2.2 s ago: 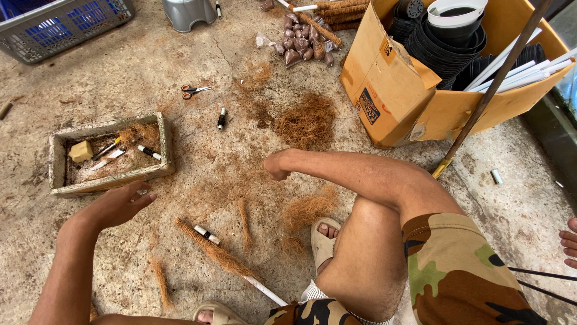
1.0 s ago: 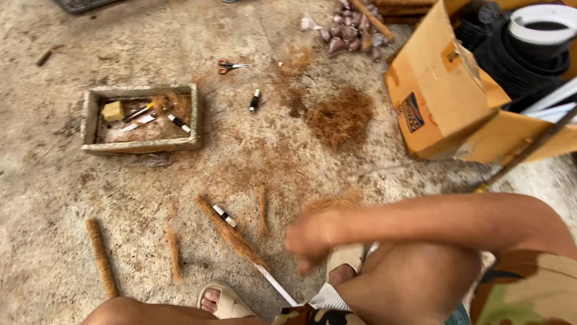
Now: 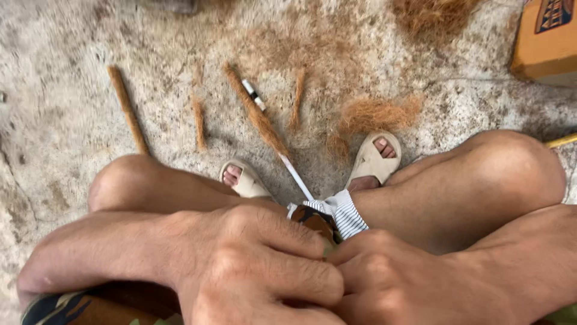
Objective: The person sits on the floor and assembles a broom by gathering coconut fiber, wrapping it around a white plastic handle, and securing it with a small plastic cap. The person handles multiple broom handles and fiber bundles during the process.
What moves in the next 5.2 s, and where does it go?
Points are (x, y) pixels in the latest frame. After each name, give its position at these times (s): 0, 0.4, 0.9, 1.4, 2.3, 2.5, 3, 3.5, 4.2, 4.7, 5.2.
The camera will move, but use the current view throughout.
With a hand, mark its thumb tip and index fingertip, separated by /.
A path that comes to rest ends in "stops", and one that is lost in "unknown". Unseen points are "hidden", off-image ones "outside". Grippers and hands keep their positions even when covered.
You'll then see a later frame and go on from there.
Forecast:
left hand: outside/(304, 321) (292, 324)/outside (299, 125)/(295, 118) (203, 64)/(201, 47) (194, 62)/(194, 44) (195, 60)/(193, 42) (193, 61)/(192, 41) (194, 58)/(193, 38) (191, 57)/(191, 38) (225, 52)/(203, 65) (267, 114)/(244, 116)
right hand: outside outside (340, 235)/(369, 212) (364, 99)/(377, 95) (343, 98)/(359, 96) (344, 101)/(362, 101) (344, 97)/(359, 96) (343, 98)/(364, 98) (345, 95)/(362, 94) (289, 53)/(301, 61) (248, 82)/(261, 84)

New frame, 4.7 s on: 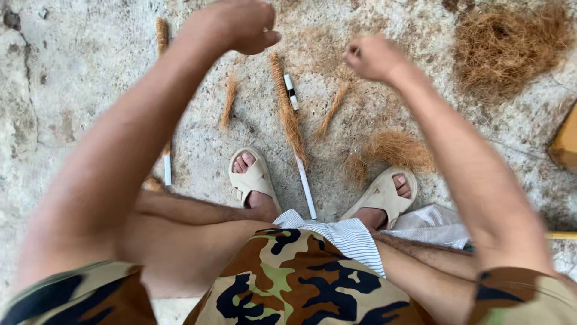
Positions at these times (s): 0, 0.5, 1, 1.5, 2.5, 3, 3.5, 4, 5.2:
white pipe partly wrapped in coconut fiber: (293, 135) (294, 132) (291, 138) (289, 127) (291, 126) (292, 129) (287, 130) (287, 123) (284, 125)
short white tube with black thread: (291, 92) (294, 86) (289, 90) (302, 65) (312, 73) (317, 70) (316, 72) (311, 71) (311, 71)
small bundle of coconut fiber: (333, 108) (333, 108) (333, 108) (333, 108) (333, 108) (333, 108) (333, 108) (333, 108) (324, 85)
left hand: (282, 36)/(255, 41) (298, 109)/(275, 104) (295, 122)/(273, 98) (297, 109)/(282, 84) (297, 94)/(275, 92) (286, 91)/(281, 92) (295, 97)/(286, 90) (295, 92)/(284, 81) (285, 96)/(281, 94)
right hand: (342, 57)/(350, 69) (290, 73)/(302, 78) (286, 95)/(295, 91) (294, 68)/(300, 76) (313, 65)/(301, 74) (315, 64)/(307, 78) (319, 62)/(312, 72) (335, 66)/(332, 57) (316, 58)/(308, 51)

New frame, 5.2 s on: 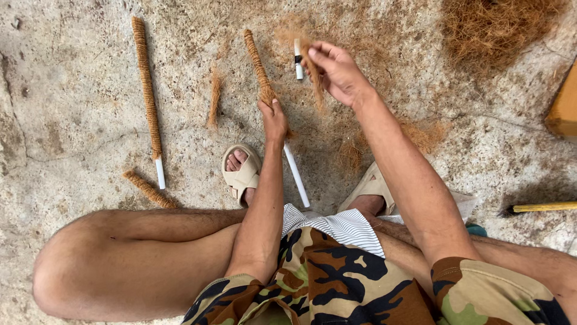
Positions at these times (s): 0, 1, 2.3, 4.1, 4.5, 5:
white pipe partly wrapped in coconut fiber: (277, 118) (280, 117) (269, 124) (262, 120) stops
small bundle of coconut fiber: (313, 72) hidden (310, 67) (267, 55) (270, 66) (249, 69)
left hand: (274, 88)/(269, 86) (281, 88)/(276, 82) (276, 101)/(239, 94) (262, 54)/(276, 60) (259, 58)/(280, 65) (233, 57)/(248, 53)
right hand: (300, 44)/(292, 37) (278, 89)/(285, 77) (326, 30)/(323, 34) (324, 12)/outside (279, 52)/(286, 56) (259, 66)/(257, 74)

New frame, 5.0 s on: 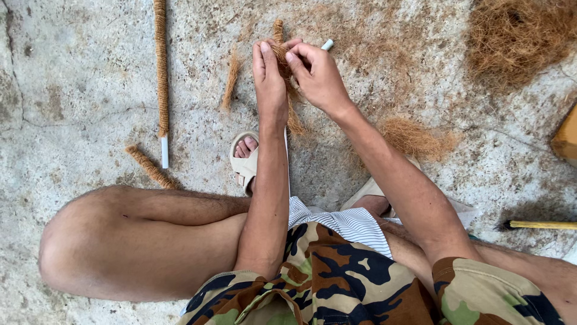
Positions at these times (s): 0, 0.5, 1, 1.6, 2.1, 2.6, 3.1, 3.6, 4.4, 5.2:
small bundle of coconut fiber: (280, 58) (271, 50) (260, 55) (289, 50) (298, 61) (294, 55) (297, 74) (301, 72) (281, 60) (300, 70)
left hand: (265, 44)/(281, 42) (265, 47)/(281, 47) (246, 40)/(266, 29) (289, 46)/(304, 42) (304, 55)/(319, 53) (292, 54)/(301, 74) (297, 59)/(303, 87) (298, 64)/(306, 87) (276, 54)/(287, 77) (300, 66)/(309, 80)
right hand: (291, 56)/(287, 64) (335, 7)/(328, 20) outside/(334, 10) (291, 62)/(291, 59) (296, 39)/(290, 46) outside/(376, 17) (294, 64)/(293, 60) (305, 72)/(315, 83) (393, 20)/(399, 6) (303, 66)/(303, 69)

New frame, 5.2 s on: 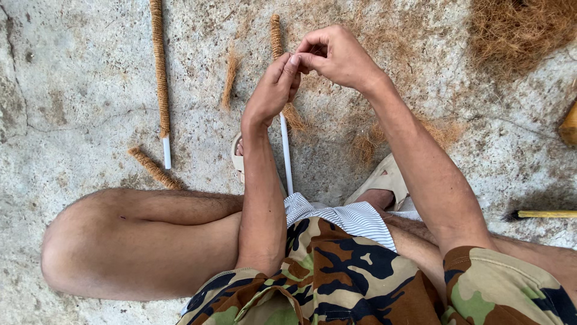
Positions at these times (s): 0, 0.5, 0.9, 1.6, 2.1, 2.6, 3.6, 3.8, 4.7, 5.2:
small bundle of coconut fiber: (296, 61) (287, 58) (288, 63) (296, 80) (299, 68) (292, 87) (293, 97) (295, 100) (296, 103) (295, 105)
left hand: (296, 58)/(305, 72) (284, 47)/(291, 70) (273, 43)/(288, 71) (290, 70)/(291, 76) (270, 68)/(264, 57) (288, 77)/(270, 81) (280, 65)/(292, 77) (295, 72)/(300, 79) (288, 78)/(289, 73) (280, 74)/(291, 75)
right hand: (299, 58)/(298, 60) (306, 47)/(306, 50) (294, 73)/(284, 45) (296, 85)/(296, 61) (303, 71)/(298, 72) (288, 86)/(291, 83) (284, 89)/(285, 87) (285, 92)/(283, 85) (285, 87)/(288, 84) (282, 87)/(290, 81)

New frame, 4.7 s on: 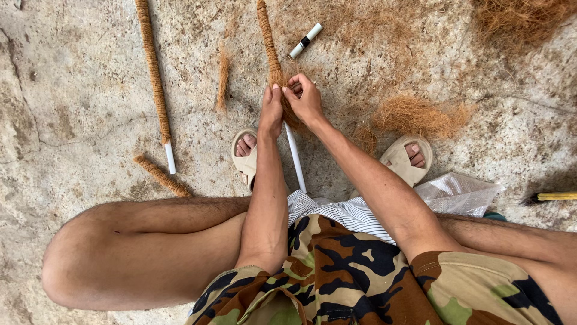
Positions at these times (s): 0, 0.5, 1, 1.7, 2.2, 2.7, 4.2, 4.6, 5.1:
left hand: (278, 72)/(280, 67) (269, 69)/(283, 68) (273, 73)/(278, 67) (263, 67)/(274, 69) (265, 64)/(292, 71) (275, 69)/(281, 63) (279, 68)/(290, 60) stops
right hand: (277, 82)/(280, 78) (273, 82)/(282, 74) (276, 83)/(285, 72) (283, 71)/(283, 69) (279, 84)/(285, 83) (281, 79)/(300, 74) (283, 80)/(285, 79) (284, 80)/(287, 74) (284, 75)/(293, 60)

